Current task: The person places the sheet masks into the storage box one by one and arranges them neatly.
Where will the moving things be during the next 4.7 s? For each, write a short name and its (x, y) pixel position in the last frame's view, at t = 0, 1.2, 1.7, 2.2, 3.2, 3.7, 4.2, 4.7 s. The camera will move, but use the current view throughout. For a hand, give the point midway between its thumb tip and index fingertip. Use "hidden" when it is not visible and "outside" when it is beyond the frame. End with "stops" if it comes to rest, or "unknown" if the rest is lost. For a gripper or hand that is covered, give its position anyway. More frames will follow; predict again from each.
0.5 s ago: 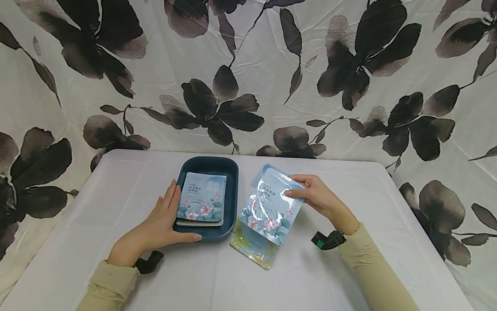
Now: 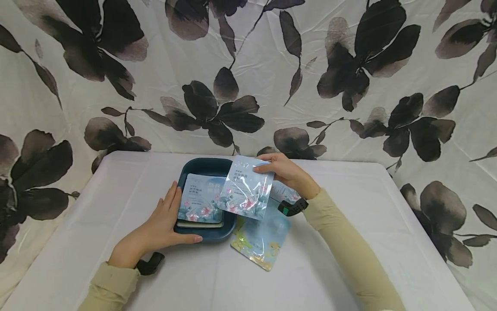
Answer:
blue sheet mask packet with pink lotus: (247, 187) (202, 197) stops
right hand: (245, 166) (198, 177) (198, 178) (187, 180) (181, 206) (180, 204) (185, 189) (228, 158)

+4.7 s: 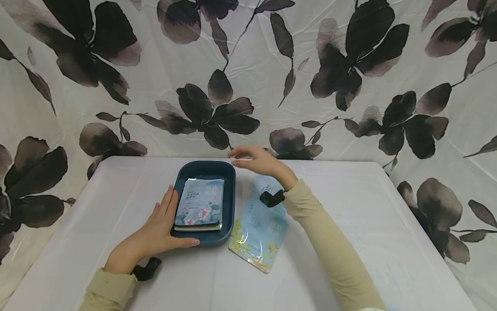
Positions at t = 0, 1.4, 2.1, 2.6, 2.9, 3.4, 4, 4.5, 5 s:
blue sheet mask packet with pink lotus: (269, 186) (273, 187) (276, 189) (281, 190) (281, 188) (277, 185) (263, 173) (238, 171) (207, 185)
right hand: (223, 160) (265, 178) (270, 179) (278, 178) (277, 177) (275, 175) (265, 167) (245, 167) (216, 176)

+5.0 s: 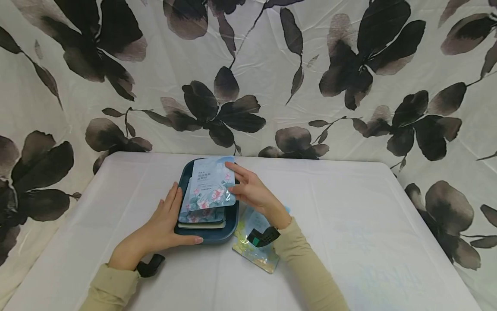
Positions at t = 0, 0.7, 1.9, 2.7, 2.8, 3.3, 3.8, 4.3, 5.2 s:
blue sheet mask packet with pink lotus: (212, 183) (203, 198) stops
blue sheet mask packet with yellow flowers: (261, 238) (261, 238) (261, 238) (261, 238) (261, 238) (261, 238) (262, 236) (263, 235) (264, 222)
right hand: (221, 175) (209, 188) (223, 183) (264, 188) (267, 190) (264, 211) (261, 220) (263, 214) (266, 200)

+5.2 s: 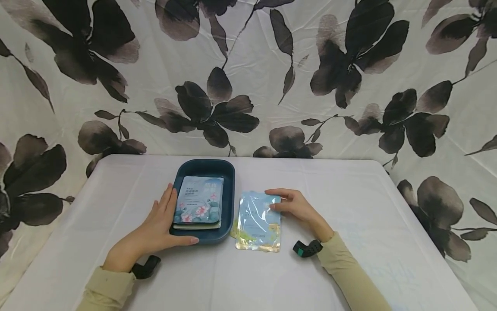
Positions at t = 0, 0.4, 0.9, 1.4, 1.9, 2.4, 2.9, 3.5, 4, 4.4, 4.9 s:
blue sheet mask packet with yellow flowers: (259, 221) (257, 222) (255, 222) (259, 220) (262, 212) (259, 202) (249, 188) (218, 182) (199, 193) (197, 197) (198, 198)
right hand: (261, 199) (259, 204) (257, 205) (262, 203) (266, 196) (265, 187) (255, 175) (226, 167) (205, 174) (200, 185) (192, 196)

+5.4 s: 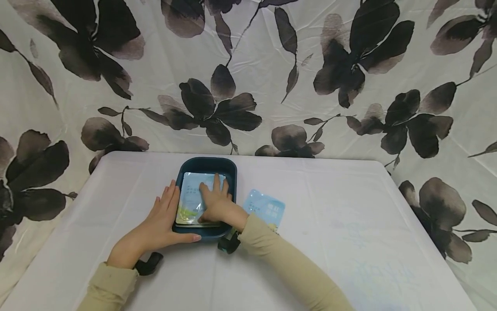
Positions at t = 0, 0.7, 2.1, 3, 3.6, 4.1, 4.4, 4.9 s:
blue sheet mask packet with yellow flowers: (259, 218) (259, 218) (259, 218) (259, 219) (264, 214) (266, 208) (268, 203) (266, 199)
right hand: (193, 200) (192, 198) (263, 181) (262, 205) (265, 200) (267, 192) (268, 189) (270, 186)

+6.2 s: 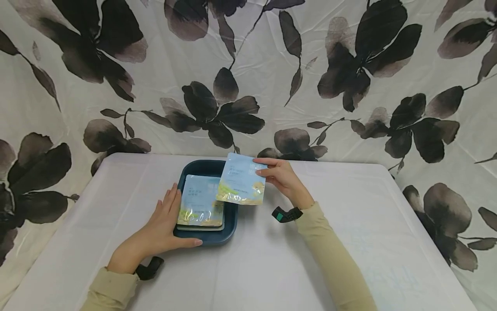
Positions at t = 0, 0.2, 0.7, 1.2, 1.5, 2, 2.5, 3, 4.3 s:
blue sheet mask packet with yellow flowers: (242, 180) (230, 181) (207, 191) (201, 198) (201, 199) (202, 201) (201, 203) hidden (201, 202)
right hand: (248, 167) (236, 166) (211, 173) (203, 182) (199, 188) (187, 201) (184, 206) unknown

